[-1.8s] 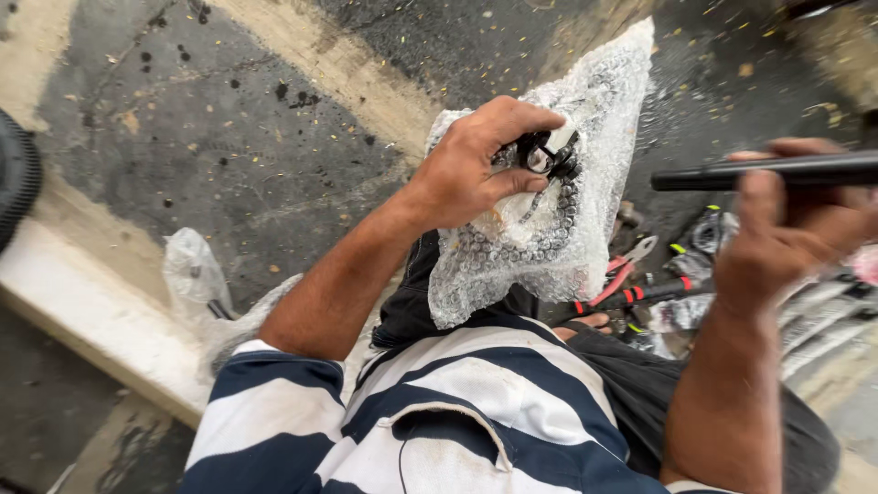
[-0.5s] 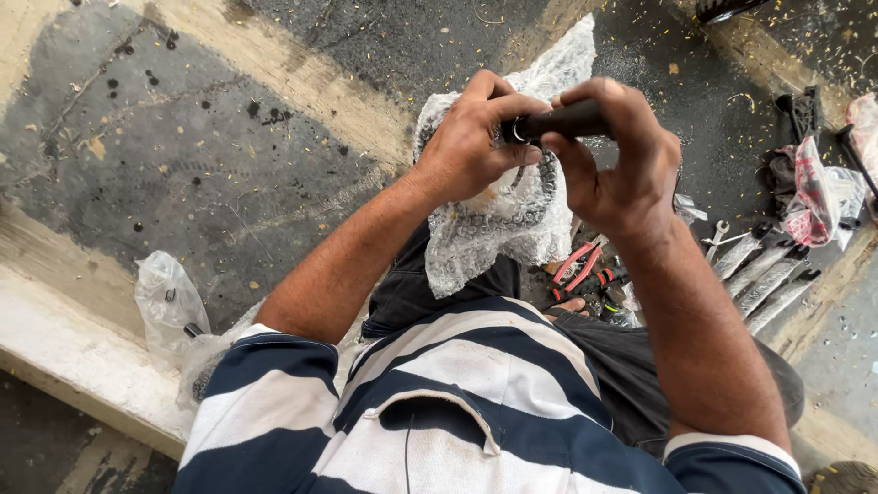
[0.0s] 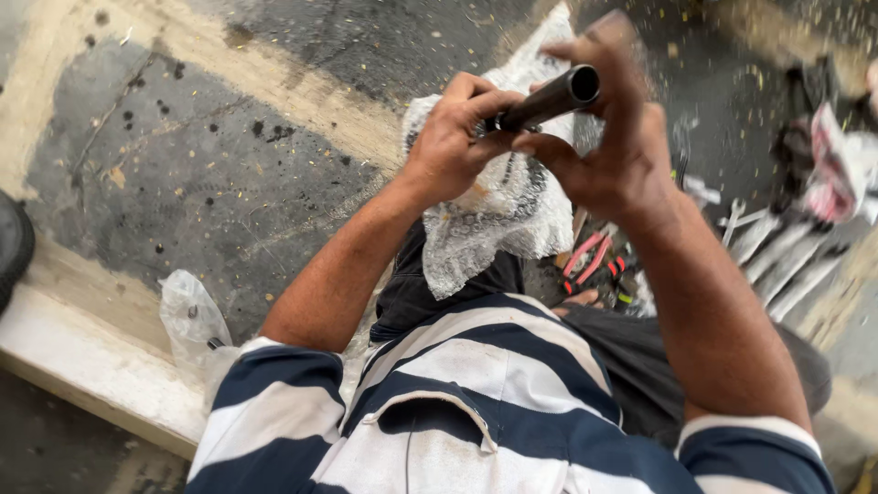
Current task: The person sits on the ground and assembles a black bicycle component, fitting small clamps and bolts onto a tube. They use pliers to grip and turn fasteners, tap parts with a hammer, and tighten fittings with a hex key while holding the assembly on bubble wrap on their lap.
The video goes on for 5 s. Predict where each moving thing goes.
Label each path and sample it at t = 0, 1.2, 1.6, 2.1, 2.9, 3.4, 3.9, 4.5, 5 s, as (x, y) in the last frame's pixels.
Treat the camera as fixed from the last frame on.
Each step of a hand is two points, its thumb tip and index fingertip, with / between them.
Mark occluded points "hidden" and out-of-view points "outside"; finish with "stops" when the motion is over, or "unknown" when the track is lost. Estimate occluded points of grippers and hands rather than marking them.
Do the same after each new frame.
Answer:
black seat post tube: (543, 102) (479, 122) (547, 103) (569, 89) (580, 102) (580, 119) (587, 117) (550, 72) (561, 91)
bubble-wrapped bicycle saddle: (487, 185) (467, 181) (490, 177) (491, 173) (501, 177) (503, 179) (509, 176) (504, 160) (502, 162)
red-handled pliers: (593, 250) (602, 216) (754, 136) (798, 133) outside outside outside (833, 143) outside
left hand: (523, 142)/(526, 103) (485, 150)/(483, 123) (531, 139)/(529, 108) (541, 135)/(540, 102) (547, 145)/(552, 112) (549, 140)/(557, 119) (551, 147)/(562, 118) (527, 118)/(540, 84) (542, 125)/(549, 98)
right hand: (529, 136)/(612, 50) (592, 214)/(603, 221) (684, 183)/(767, 103) outside (761, 171)/(836, 79) (764, 208)/(858, 113) (792, 220)/outside (723, 189)/(865, 117) (834, 193)/outside

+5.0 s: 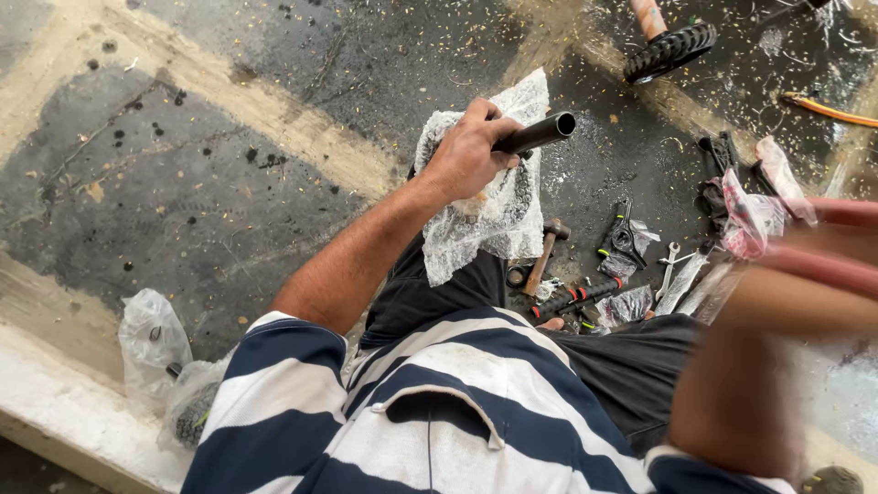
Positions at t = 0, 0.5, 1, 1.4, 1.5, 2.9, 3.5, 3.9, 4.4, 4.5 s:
black seat post tube: (534, 134) (544, 141) (540, 143) (535, 142) (530, 147) (540, 117) (512, 127) (517, 160) (513, 167) (515, 169)
red-handled pliers: (830, 240) (745, 220) (597, 171) (694, 215) (574, 172) (583, 185) (572, 205) (534, 218) (599, 183) (664, 165)
left hand: (518, 162)/(524, 140) (518, 158)/(529, 140) (510, 159)/(527, 133) (505, 161)/(525, 137) (507, 157)/(527, 135) (511, 161)/(508, 130) (486, 193)/(465, 120) (496, 207)/(468, 155) stops
right hand: (751, 202)/(813, 172) (674, 199)/(720, 151) (617, 212)/(629, 167) (662, 219)/(703, 170) (597, 213)/(606, 164) (568, 183)/(556, 167) (561, 251)/(591, 192) (554, 216)/(562, 191) (576, 210)/(597, 173) (609, 188)/(645, 160)

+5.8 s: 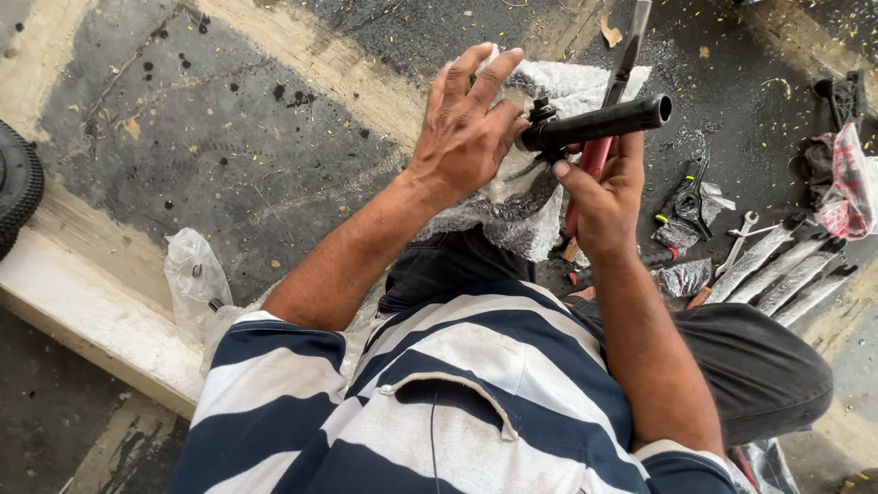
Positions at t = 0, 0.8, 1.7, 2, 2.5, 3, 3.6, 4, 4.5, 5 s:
black seat post tube: (597, 123) (495, 93) (592, 114) (605, 116) (546, 113) (531, 88) (434, 36) (451, 27) (547, 28) (580, 43)
bubble-wrapped bicycle saddle: (514, 158) (492, 160) (497, 161) (488, 150) (498, 152) (483, 154) (500, 156) (505, 148) (506, 156) (512, 163)
red-handled pliers: (601, 134) (535, 139) (581, 137) (578, 170) (575, 145) (586, 138) (543, 215) (537, 232) hidden hidden
L-shaped steel socket wrench: hidden hidden hidden hidden hidden hidden (484, 241) (493, 237) (656, 166) (725, 87)
left hand: (522, 127)/(510, 114) (472, 114)/(478, 118) (574, 109)/(585, 73) (649, 150)/(623, 114) (546, 146)/(540, 116) (543, 119)/(518, 108) (448, 88)/(451, 81) (463, 77)/(463, 84) (546, 78)/(536, 83) (574, 101)/(553, 77)
right hand: (561, 167)/(604, 110) (499, 190)/(546, 117) (540, 181)/(579, 115) (547, 185)/(563, 149) (542, 186)/(573, 125) (554, 181)/(596, 121) (534, 242)/(555, 220) (486, 258)/(485, 260) (637, 172)/(634, 172) (628, 148)/(644, 134)

